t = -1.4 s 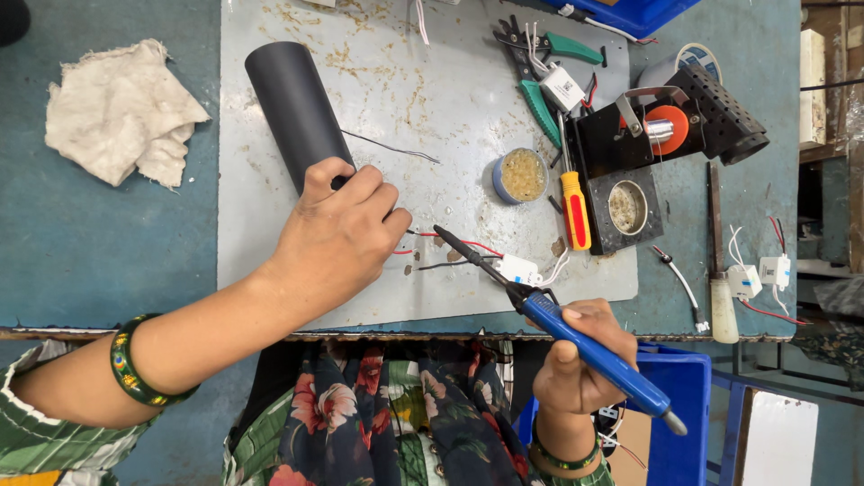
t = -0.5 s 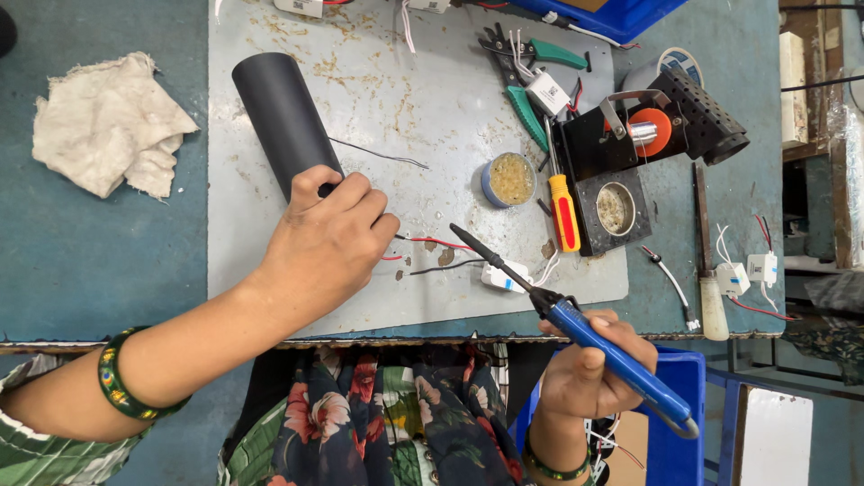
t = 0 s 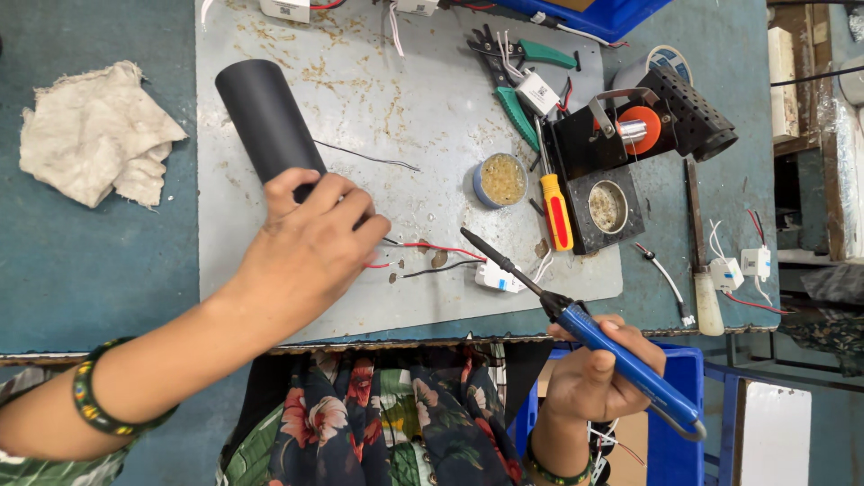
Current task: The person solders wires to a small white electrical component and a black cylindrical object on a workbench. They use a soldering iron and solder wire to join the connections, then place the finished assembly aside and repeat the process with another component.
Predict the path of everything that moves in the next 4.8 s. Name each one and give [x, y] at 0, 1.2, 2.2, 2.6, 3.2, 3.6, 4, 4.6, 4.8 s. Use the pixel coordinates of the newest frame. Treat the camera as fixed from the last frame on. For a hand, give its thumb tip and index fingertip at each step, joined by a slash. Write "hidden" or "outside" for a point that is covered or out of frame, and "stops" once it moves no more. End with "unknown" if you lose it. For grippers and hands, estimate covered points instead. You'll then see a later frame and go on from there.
blue soldering iron: [581, 327] [537, 343] [539, 240] [566, 317] [553, 323] [524, 310] [525, 310] [515, 323] [525, 331]
black cylindrical housing: [274, 139] [294, 160] [294, 160] [294, 160] [294, 160] [293, 156] stops
left hand: [360, 243]/[372, 233] [359, 290]/[375, 273] [368, 281]/[379, 278] [368, 281]/[379, 276] [365, 286]/[381, 277] [375, 260]/[385, 253] [382, 273]/[377, 250] [376, 271]/[375, 246] [370, 262]/[375, 245]
right hand: [605, 353]/[618, 325] [560, 373]/[572, 346] [574, 258]/[571, 239] [614, 339]/[604, 314] [586, 350]/[588, 323] [549, 334]/[557, 304] [548, 335]/[552, 306] [516, 343]/[530, 317] [528, 358]/[545, 326]

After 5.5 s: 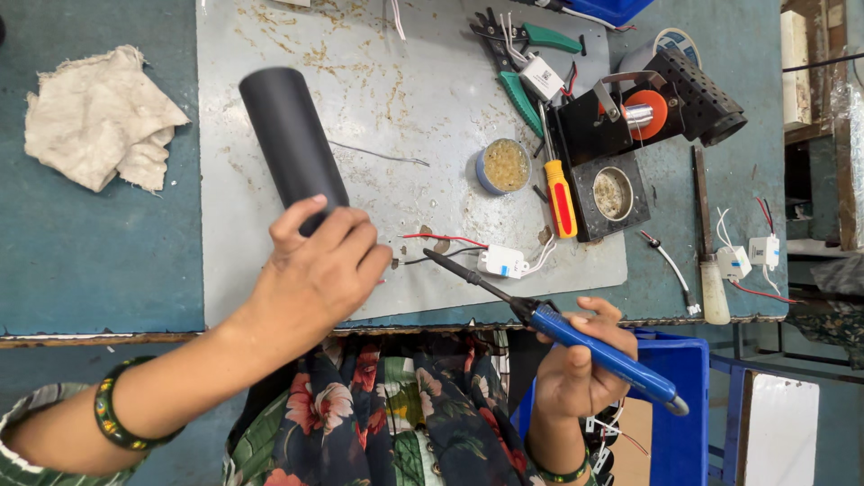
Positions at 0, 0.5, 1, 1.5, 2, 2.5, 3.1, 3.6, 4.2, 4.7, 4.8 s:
blue soldering iron: [548, 323] [535, 334] [530, 335] [519, 339] [525, 339] [517, 339] [512, 338] [529, 342] [556, 339] [621, 312] [616, 311]
right hand: [578, 351]/[585, 327] [554, 360]/[562, 334] [543, 359]/[553, 333] [527, 362]/[540, 336] [530, 364]/[545, 337] [521, 366]/[537, 336] [513, 364]/[532, 332] [528, 364]/[545, 334] [568, 370]/[584, 340] [662, 344]/[672, 320] [659, 343]/[667, 319]

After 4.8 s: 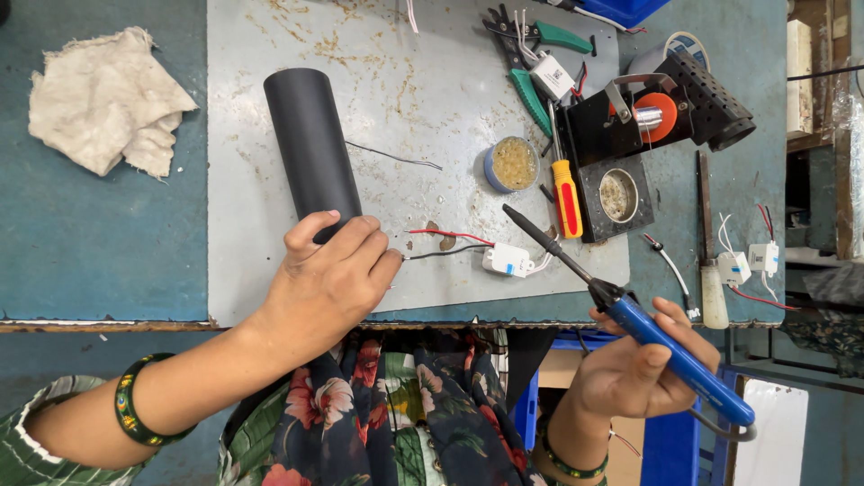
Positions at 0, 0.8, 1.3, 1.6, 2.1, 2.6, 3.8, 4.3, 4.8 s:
blue soldering iron: [622, 312] [618, 312] [618, 313] [612, 295] [564, 251] [548, 233] [543, 230] [571, 261] [548, 300]
left hand: [378, 265]/[386, 259] [381, 271]/[388, 254] [396, 287]/[401, 263] [346, 310]/[375, 289] [353, 295]/[365, 294] [363, 251]/[386, 224] [374, 249]/[394, 225] [375, 238]/[388, 233] [369, 234]/[380, 234]
right hand: [666, 345]/[673, 321] [656, 340]/[667, 315] [656, 342]/[664, 315] [655, 324]/[651, 301] [598, 266]/[597, 248] [580, 248]/[579, 233] [579, 243]/[574, 227] [619, 281]/[609, 260] [577, 322]/[582, 301]

